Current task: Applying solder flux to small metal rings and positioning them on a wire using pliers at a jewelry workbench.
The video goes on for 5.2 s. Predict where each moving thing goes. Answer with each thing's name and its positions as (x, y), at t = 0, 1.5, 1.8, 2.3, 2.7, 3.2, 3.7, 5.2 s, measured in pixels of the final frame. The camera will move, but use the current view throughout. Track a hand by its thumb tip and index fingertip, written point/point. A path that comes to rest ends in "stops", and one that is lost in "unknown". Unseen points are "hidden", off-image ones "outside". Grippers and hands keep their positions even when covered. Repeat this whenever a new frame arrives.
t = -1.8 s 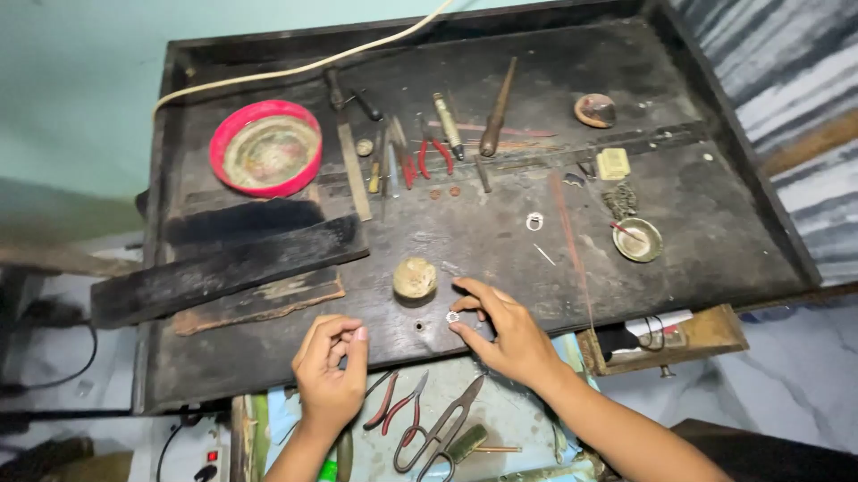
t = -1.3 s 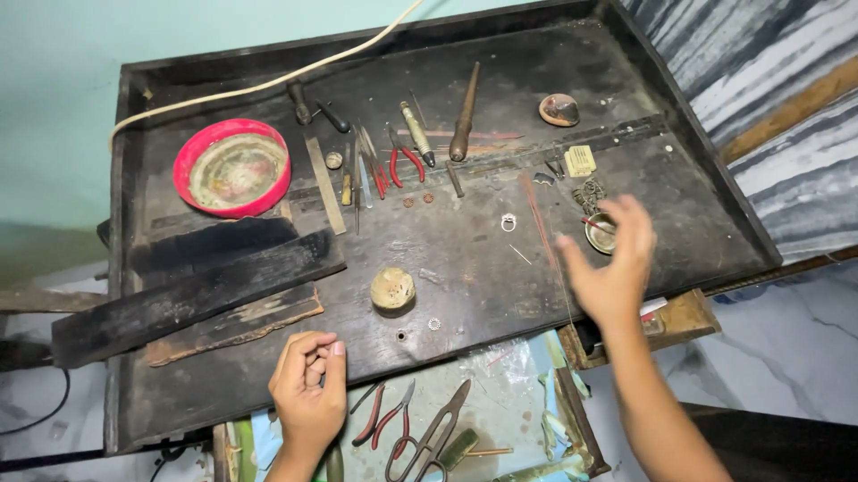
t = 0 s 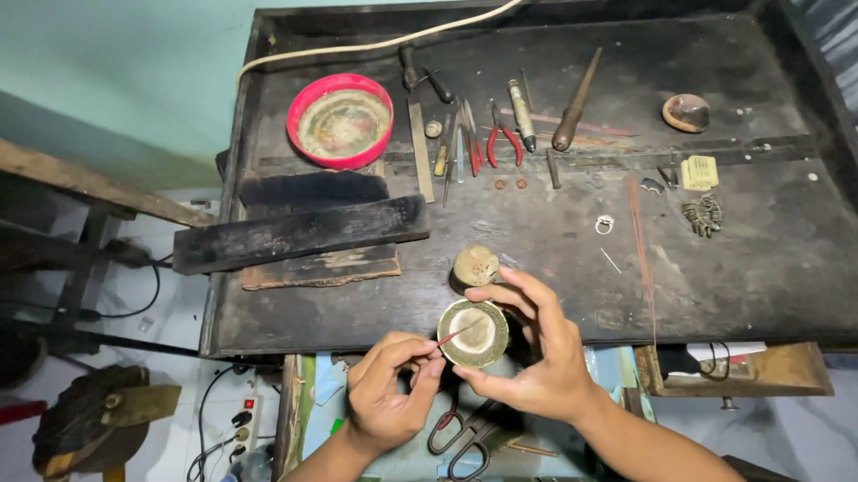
small round metal flux dish: (472, 333) (475, 333) (470, 338) (467, 347) (468, 349) (483, 334) (397, 216) (322, 137)
thin red-handled applicator stick: (456, 333) (452, 339) (435, 333) (444, 322) (451, 329) (483, 305) (527, 306) (523, 299)
left hand: (436, 359)/(430, 346) (424, 359)/(426, 349) (416, 346)/(415, 341) (431, 344)/(426, 346) (441, 349)/(436, 345) (464, 361)/(459, 317) (378, 223)/(385, 199) (316, 128)/(310, 124)
right hand: (458, 371)/(504, 272) (462, 371)/(509, 284) (454, 374)/(479, 307) (452, 376)/(465, 322) (453, 378)/(464, 317) (468, 358)/(501, 297) (526, 335)/(544, 300) (528, 312)/(536, 294)

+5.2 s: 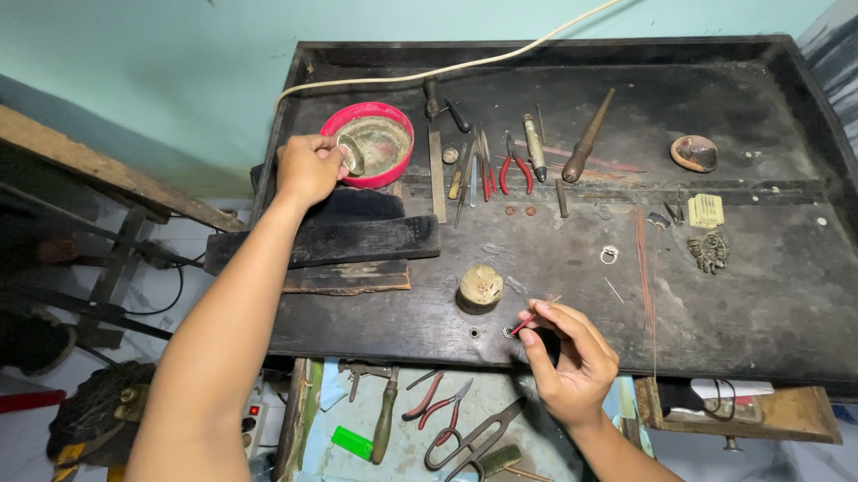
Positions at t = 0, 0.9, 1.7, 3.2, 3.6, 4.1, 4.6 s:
small round metal flux dish: (349, 157) (350, 156) (340, 167) (332, 167) (325, 165) stops
left hand: (343, 148)/(338, 144) (345, 148)/(339, 144) (323, 164)/(329, 166) (313, 163)/(320, 167) (305, 164)/(310, 165) stops

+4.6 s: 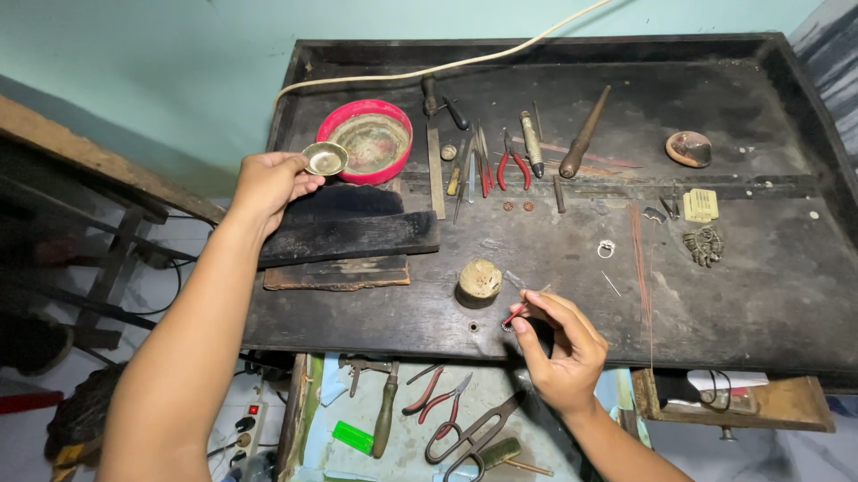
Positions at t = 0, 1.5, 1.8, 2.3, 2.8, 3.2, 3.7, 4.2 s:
small round metal flux dish: (323, 159) (450, 350) (439, 345) (407, 311) (405, 311) (431, 323) (448, 325) (445, 323)
thin red-handled applicator stick: (519, 313) (485, 322) (495, 320) (634, 265) (627, 274) (621, 282) (527, 317) (517, 323)
red-handled needle-nose pliers: (448, 400) (448, 400) (448, 400) (448, 400) (448, 400) (448, 400) (448, 400) (458, 384)
left hand: (303, 158)/(310, 160) (425, 341)/(438, 332) (412, 335)/(426, 329) (379, 312)/(391, 306) (378, 312)/(391, 304) (410, 324)/(420, 313) (430, 330)/(435, 315) (462, 399)/(456, 389)
right hand: (519, 318)/(527, 299) (504, 377)/(492, 303) (520, 369)/(504, 300) (581, 285)/(632, 255) (755, 248)/(854, 251) (589, 300)/(637, 258) (508, 335)/(528, 297) (498, 346)/(516, 309)

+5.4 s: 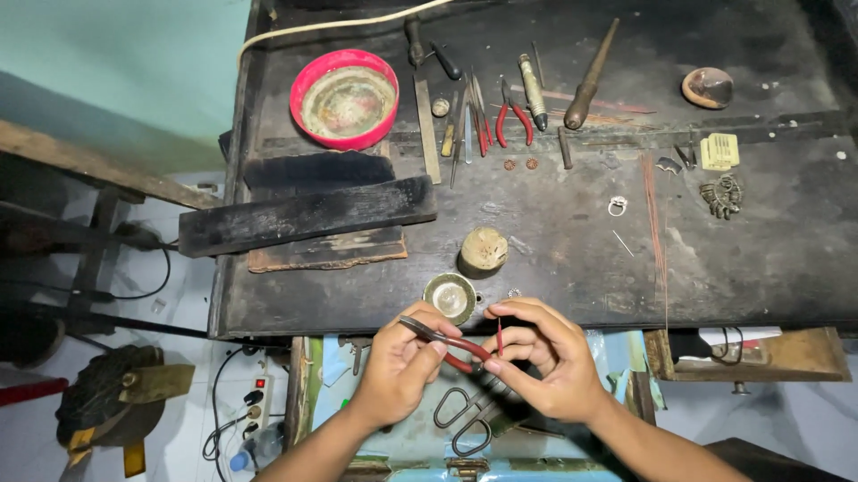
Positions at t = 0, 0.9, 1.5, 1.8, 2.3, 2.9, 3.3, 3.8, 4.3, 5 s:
thin red-handled applicator stick: (499, 331) (508, 331) (468, 301) (470, 298) (485, 304) stops
red-handled needle-nose pliers: (445, 343) (445, 354) (406, 311) (412, 313) (424, 318) stops
left hand: (444, 340)/(457, 337) (451, 355)/(467, 350) (415, 309)/(422, 302) (420, 311)/(424, 305) (434, 319)/(439, 306) (440, 320)/(449, 310) (443, 321)/(450, 311) (440, 320)/(448, 308) (435, 319)/(443, 309) (438, 323)/(448, 314)
right hand: (488, 365)/(492, 312) (483, 368)/(501, 312) (437, 349)/(469, 281) (436, 324)/(470, 278) (440, 336)/(488, 283) (444, 335)/(492, 284) (447, 335)/(493, 284) (444, 335)/(491, 284) stops

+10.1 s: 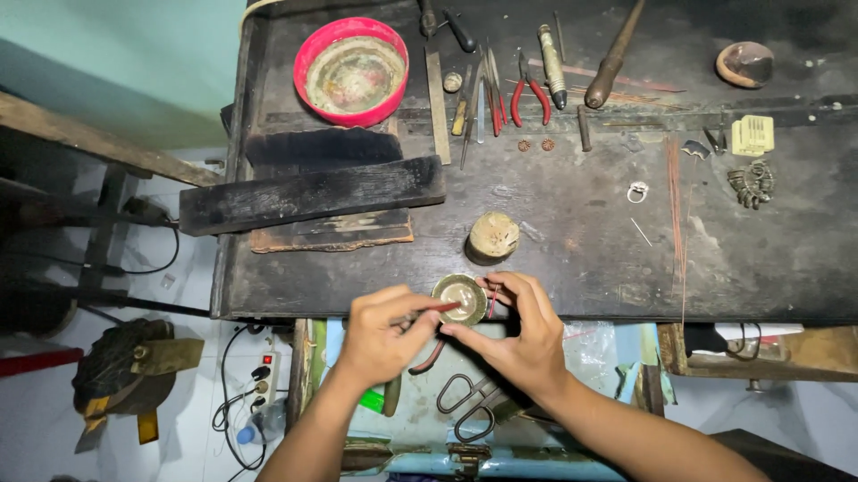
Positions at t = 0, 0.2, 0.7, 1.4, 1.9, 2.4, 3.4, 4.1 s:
left hand: (437, 312)/(444, 305) (447, 319)/(456, 311) (450, 321)/(459, 315) (433, 309)/(442, 301) (427, 307)/(436, 302) (428, 304)/(435, 295) (435, 310)/(444, 302) (448, 314)/(459, 306)

